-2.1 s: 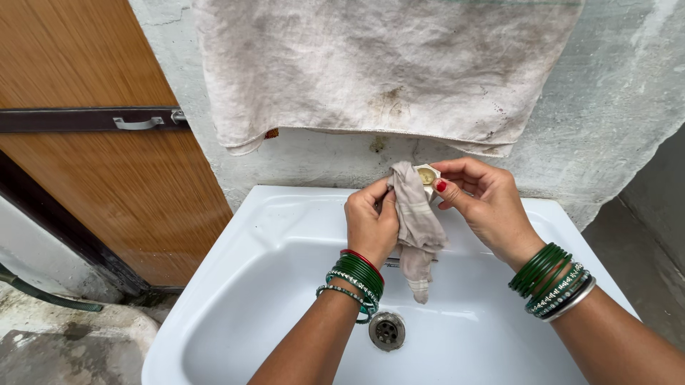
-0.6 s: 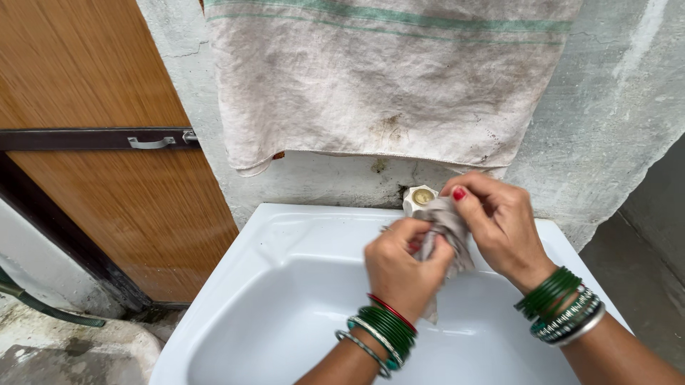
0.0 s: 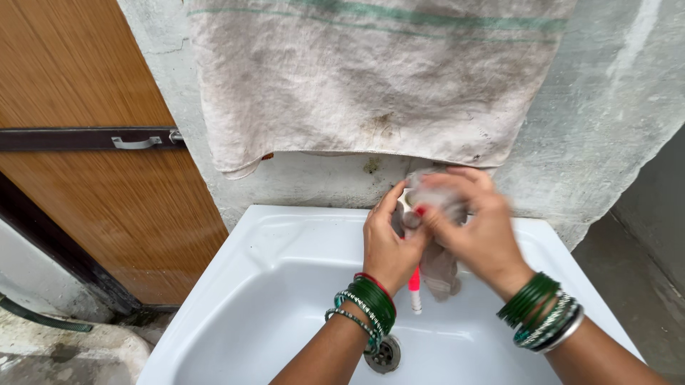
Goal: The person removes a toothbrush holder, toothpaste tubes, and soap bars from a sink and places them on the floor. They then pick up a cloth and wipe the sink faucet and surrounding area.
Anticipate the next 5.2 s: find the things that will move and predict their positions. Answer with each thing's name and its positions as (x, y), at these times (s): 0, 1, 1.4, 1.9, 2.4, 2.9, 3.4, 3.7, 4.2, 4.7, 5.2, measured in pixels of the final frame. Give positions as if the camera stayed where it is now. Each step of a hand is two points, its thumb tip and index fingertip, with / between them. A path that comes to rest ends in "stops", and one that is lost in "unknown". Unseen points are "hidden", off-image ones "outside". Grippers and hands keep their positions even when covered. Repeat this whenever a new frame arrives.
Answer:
grey cleaning cloth: (437, 241) (443, 250) (439, 252) (435, 256) (438, 256) (438, 256) (435, 258) (428, 263) (429, 250) (429, 244) (430, 244)
right hand: (430, 203)/(435, 179) (443, 209)/(430, 198) (430, 195)/(416, 182) (426, 188)/(417, 180) (425, 187)/(417, 179) (425, 187)/(419, 179) (427, 198)/(410, 187) (426, 212)/(405, 199) (427, 191)/(416, 181) stops

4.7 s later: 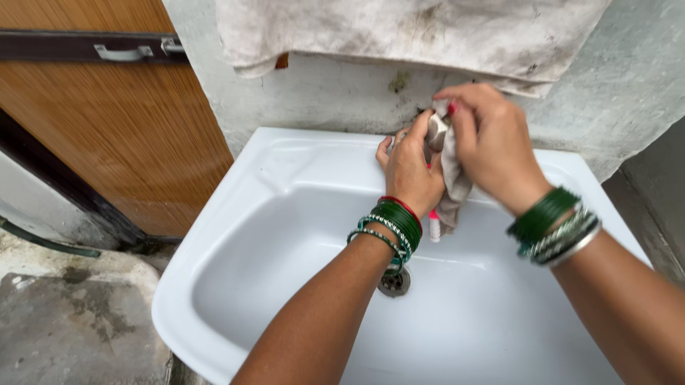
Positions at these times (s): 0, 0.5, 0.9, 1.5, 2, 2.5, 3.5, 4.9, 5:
grey cleaning cloth: (453, 173) (454, 173) (455, 173) (454, 177) (456, 177) (448, 175) (449, 177) (467, 170) (462, 169)
right hand: (456, 108)/(440, 100) (458, 108)/(442, 100) (461, 130)/(443, 113) (459, 125)/(440, 107) (464, 127)/(440, 112) (456, 139)/(435, 123) (459, 119)/(449, 103) (479, 123)/(479, 87) (466, 139)/(468, 108)

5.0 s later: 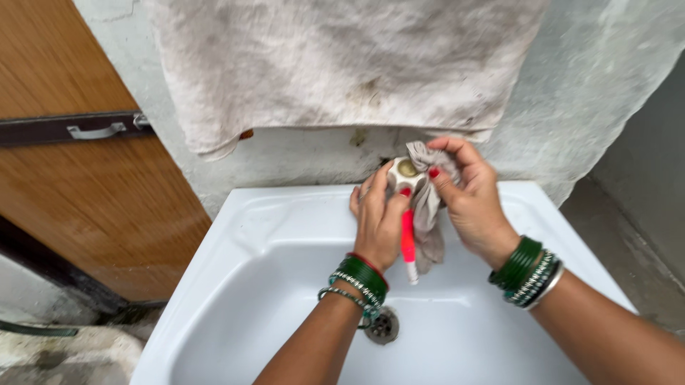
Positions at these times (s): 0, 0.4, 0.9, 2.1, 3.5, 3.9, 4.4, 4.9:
grey cleaning cloth: (428, 203) (432, 208) (430, 212) (426, 211) (426, 193) (435, 201) (418, 189) (411, 195)
left hand: (409, 191)/(399, 162) (409, 187)/(403, 171) (407, 190)/(400, 171) (403, 190)/(395, 171) (410, 192)/(403, 168) (406, 199)/(401, 171) (405, 206)/(404, 189) (401, 208)/(403, 187)
right hand: (428, 176)/(427, 149) (437, 175)/(443, 155) (434, 187)/(435, 171) (432, 195)/(434, 184) (424, 184)/(416, 151) (432, 192)/(423, 165) (408, 200)/(392, 158) (404, 197)/(388, 161)

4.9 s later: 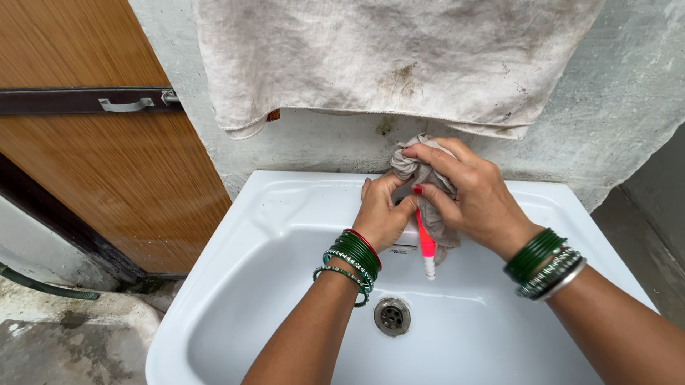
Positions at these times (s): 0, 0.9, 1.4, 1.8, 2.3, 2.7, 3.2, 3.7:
grey cleaning cloth: (428, 186) (420, 178) (418, 173) (426, 183) (444, 177) (455, 183) (449, 212) (448, 211)
left hand: (416, 199)/(420, 177) (421, 196)/(425, 183) (418, 197)/(423, 181) (423, 190)/(422, 168) (428, 190)/(402, 151) (441, 188)/(428, 148) stops
right hand: (420, 188)/(407, 150) (417, 177)/(412, 151) (417, 170)/(411, 145) (431, 153)/(420, 134) (459, 134)/(441, 151) (462, 149)/(450, 146) (454, 172)/(445, 161) (453, 178)/(449, 158)

